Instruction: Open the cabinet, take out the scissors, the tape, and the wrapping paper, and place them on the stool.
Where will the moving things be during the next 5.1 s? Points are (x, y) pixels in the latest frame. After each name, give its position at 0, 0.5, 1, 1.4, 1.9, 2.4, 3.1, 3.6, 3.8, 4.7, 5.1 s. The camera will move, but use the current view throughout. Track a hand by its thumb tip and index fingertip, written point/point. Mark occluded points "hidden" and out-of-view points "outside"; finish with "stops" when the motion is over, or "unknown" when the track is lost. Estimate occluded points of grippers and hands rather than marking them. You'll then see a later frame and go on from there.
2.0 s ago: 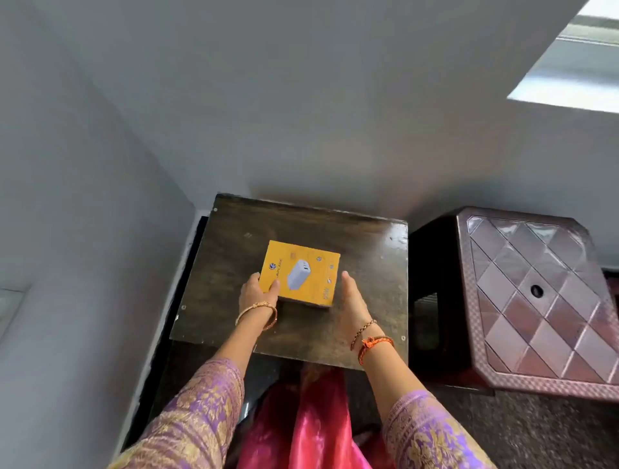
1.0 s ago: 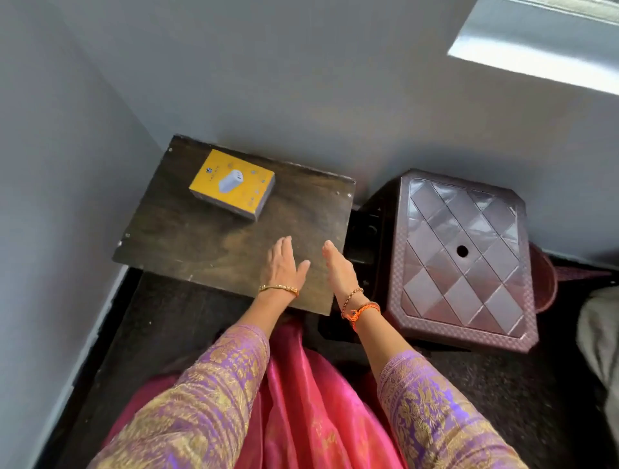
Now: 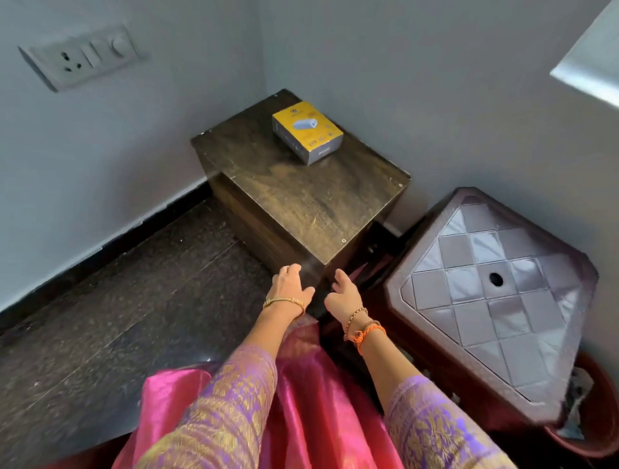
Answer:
wooden cabinet door: (259, 230) (259, 230) (220, 230) (193, 258) (175, 255) (144, 246) (157, 232) stops
scissors with red and black handles: hidden hidden (309, 248) (309, 248) (309, 248) (309, 248) (309, 248) hidden hidden (252, 291) (250, 291)
white birthday card: hidden hidden (291, 233) (291, 233) (291, 233) (291, 233) (291, 233) (291, 233) (293, 229) (224, 281) (234, 265)
left hand: (311, 285)/(299, 264) (301, 288)/(301, 256) (236, 295)/(219, 280) (172, 311)/(173, 294) (142, 308)/(129, 293) (95, 272)/(45, 253) (192, 249)/(171, 225) (278, 253)/(284, 222) (287, 250)/(301, 227) (215, 280)/(223, 276) (229, 249)/(239, 241)
right hand: (328, 300)/(338, 270) (326, 306)/(324, 271) (259, 319)/(246, 307) (209, 317)/(190, 308) (169, 310)/(151, 283) (142, 264)/(134, 232) (220, 254)/(224, 232) (291, 252)/(309, 232) (295, 252)/(311, 234) (251, 283)/(255, 280) (250, 284)/(255, 281)

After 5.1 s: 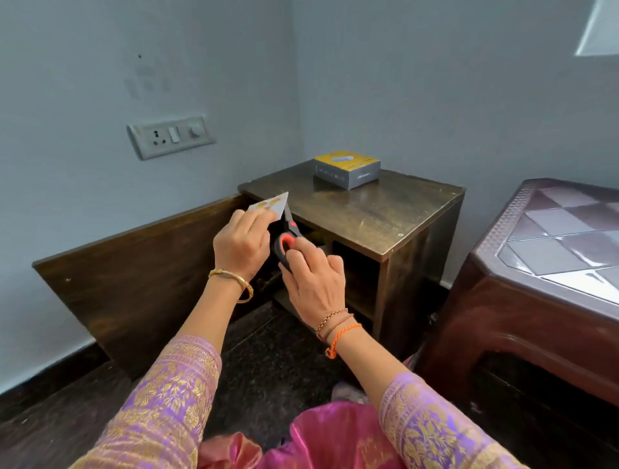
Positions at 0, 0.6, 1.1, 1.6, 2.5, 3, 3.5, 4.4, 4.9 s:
scissors with red and black handles: (289, 235) (602, 195) outside outside stops
white birthday card: (271, 205) (590, 167) (593, 240) (565, 242) stops
roll of clear tape: (314, 247) (314, 247) (314, 247) (314, 247) (314, 247) (311, 244) (281, 274) (208, 235) outside
blue patterned wrapping paper roll: hidden hidden hidden hidden (347, 241) (349, 237) (320, 275) (258, 262) outside
left hand: (266, 220)/(276, 215) (575, 185)/(590, 184) (597, 240)/(617, 246) (475, 200)/(470, 197) (293, 272)/(283, 256) (308, 260)/(304, 238) (286, 292)/(279, 281) (226, 265)/(217, 254) (398, 45)/(382, 33)
right hand: (289, 259)/(295, 254) outside outside (459, 218)/(463, 213) (335, 266)/(349, 254) (351, 245)/(367, 226) (313, 271)/(325, 273) (248, 256)/(252, 259) (465, 35)/(457, 61)

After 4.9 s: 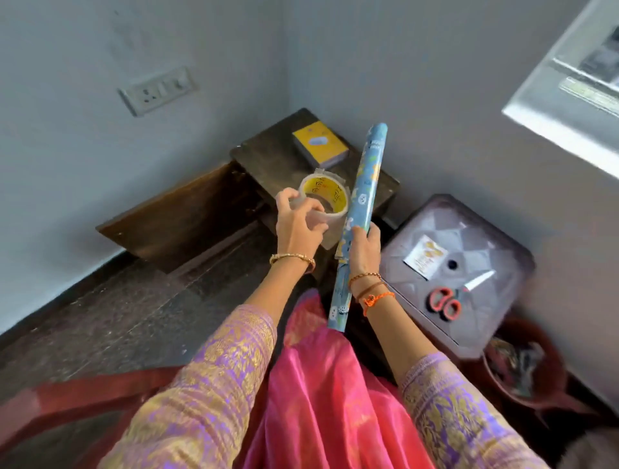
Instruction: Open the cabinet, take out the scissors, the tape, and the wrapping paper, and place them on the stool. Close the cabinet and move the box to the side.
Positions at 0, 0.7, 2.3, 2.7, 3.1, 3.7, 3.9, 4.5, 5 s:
wooden cabinet door: (179, 218) (179, 218) (179, 218) (179, 218) (179, 215) (196, 222) (216, 223) (256, 214) (267, 207)
roll of clear tape: (323, 197) (455, 264) (465, 250) stops
blue patterned wrapping paper roll: (357, 227) (482, 303) (502, 305) stops
left hand: (323, 226)/(318, 213) (443, 279)/(444, 271) (348, 217)/(343, 210) (223, 210)/(210, 192) (172, 208)/(152, 192) (179, 228)/(174, 213) (209, 236)/(203, 224) (271, 229)/(257, 219) (287, 234)/(290, 206)
right hand: (354, 228)/(356, 221) (486, 300)/(494, 299) (352, 234)/(358, 241) (259, 245)/(268, 233) (206, 248)/(209, 230) (211, 263)/(215, 247) (216, 261)/(223, 243) (276, 256)/(275, 237) (301, 238)/(294, 229)

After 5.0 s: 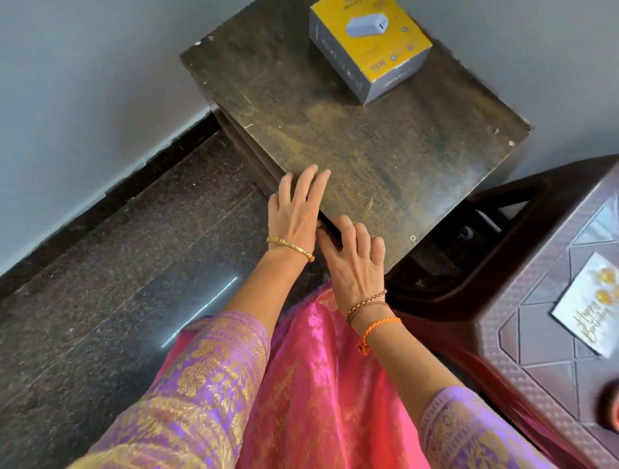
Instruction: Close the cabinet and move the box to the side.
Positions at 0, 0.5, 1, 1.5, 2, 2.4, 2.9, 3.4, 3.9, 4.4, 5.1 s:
left hand: (309, 233)/(316, 179) (304, 229)/(315, 197) (312, 202)/(321, 168) (306, 206)/(321, 174) (318, 247)/(324, 198) unknown
right hand: (339, 251)/(325, 231) (347, 235)/(336, 216) (355, 221)/(343, 212) (347, 258)/(353, 225) (381, 239)/(373, 196) (388, 238)/(375, 194) (355, 290)/(357, 245) (373, 246)/(374, 194) (343, 297)/(349, 253) (360, 273)/(375, 202) (360, 278)/(382, 257)

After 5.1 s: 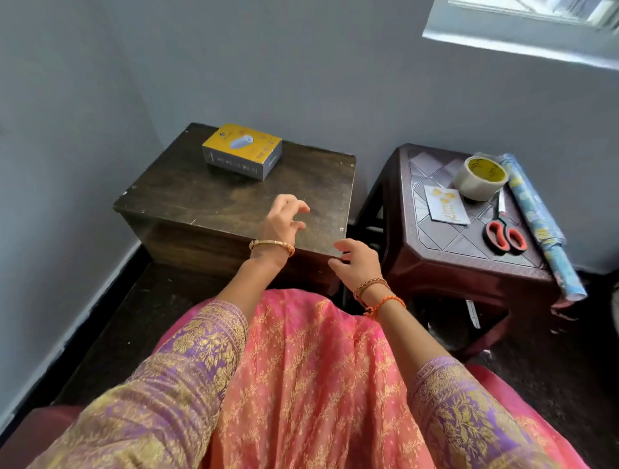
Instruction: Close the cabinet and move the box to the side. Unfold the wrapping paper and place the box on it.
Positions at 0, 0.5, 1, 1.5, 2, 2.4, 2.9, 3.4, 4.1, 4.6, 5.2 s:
yellow and grey box: (242, 150) (242, 150) (241, 157) (216, 150) stops
blue patterned wrapping paper roll: (542, 224) (542, 224) (542, 224) (542, 224) (542, 224) (525, 224) (539, 207) (336, 212) (301, 224) (294, 222) (289, 222)
left hand: (293, 222)/(303, 211) (269, 194)/(245, 176) (224, 147)/(194, 146) (284, 181)/(252, 175) (464, 245)/(454, 221) (502, 257)/(488, 231) (489, 238)/(481, 217) (332, 211)/(330, 216) (299, 218)/(291, 220) (297, 230)/(298, 213) (294, 238)/(298, 225)
right hand: (331, 258)/(333, 242) (295, 210)/(308, 210) (251, 151)/(259, 152) (290, 181)/(300, 172) (559, 235)/(560, 228) (531, 241)/(572, 225) (552, 222)/(564, 221) (329, 219)/(332, 224) (296, 219)/(297, 223) (298, 210)/(297, 217) (309, 219)/(315, 221)

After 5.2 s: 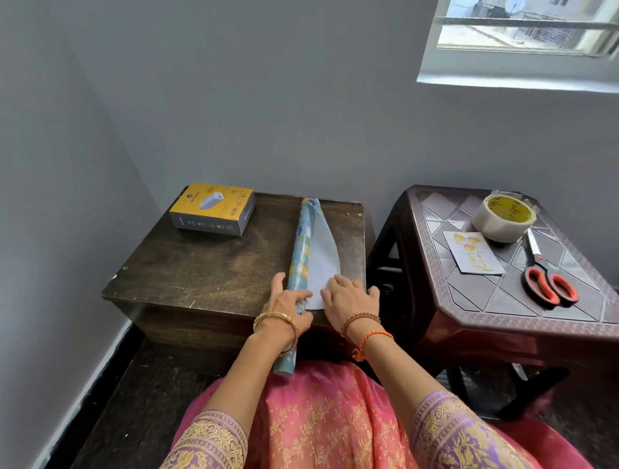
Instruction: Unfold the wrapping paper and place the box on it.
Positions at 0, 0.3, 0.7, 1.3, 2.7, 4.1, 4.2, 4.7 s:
yellow and grey box: (213, 208) (213, 208) (213, 208) (213, 208) (213, 208) (213, 208) (219, 212) (233, 173)
blue patterned wrapping paper roll: (297, 280) (283, 273) (270, 276) (250, 269) (221, 269) (209, 287) (208, 293) (206, 285)
left hand: (308, 311)/(310, 293) (277, 298)/(289, 275) (269, 300)/(263, 273) (252, 281)/(249, 273) (288, 288)/(250, 267) (269, 291)/(243, 248) (271, 292)/(244, 250) (272, 293)/(243, 254)
right hand: (323, 286)/(329, 285) (321, 294)/(323, 272) (329, 298)/(330, 279) (327, 300)/(315, 274) (330, 293)/(331, 270) (231, 220)/(249, 185) (225, 218)/(245, 180) (224, 192)/(251, 144)

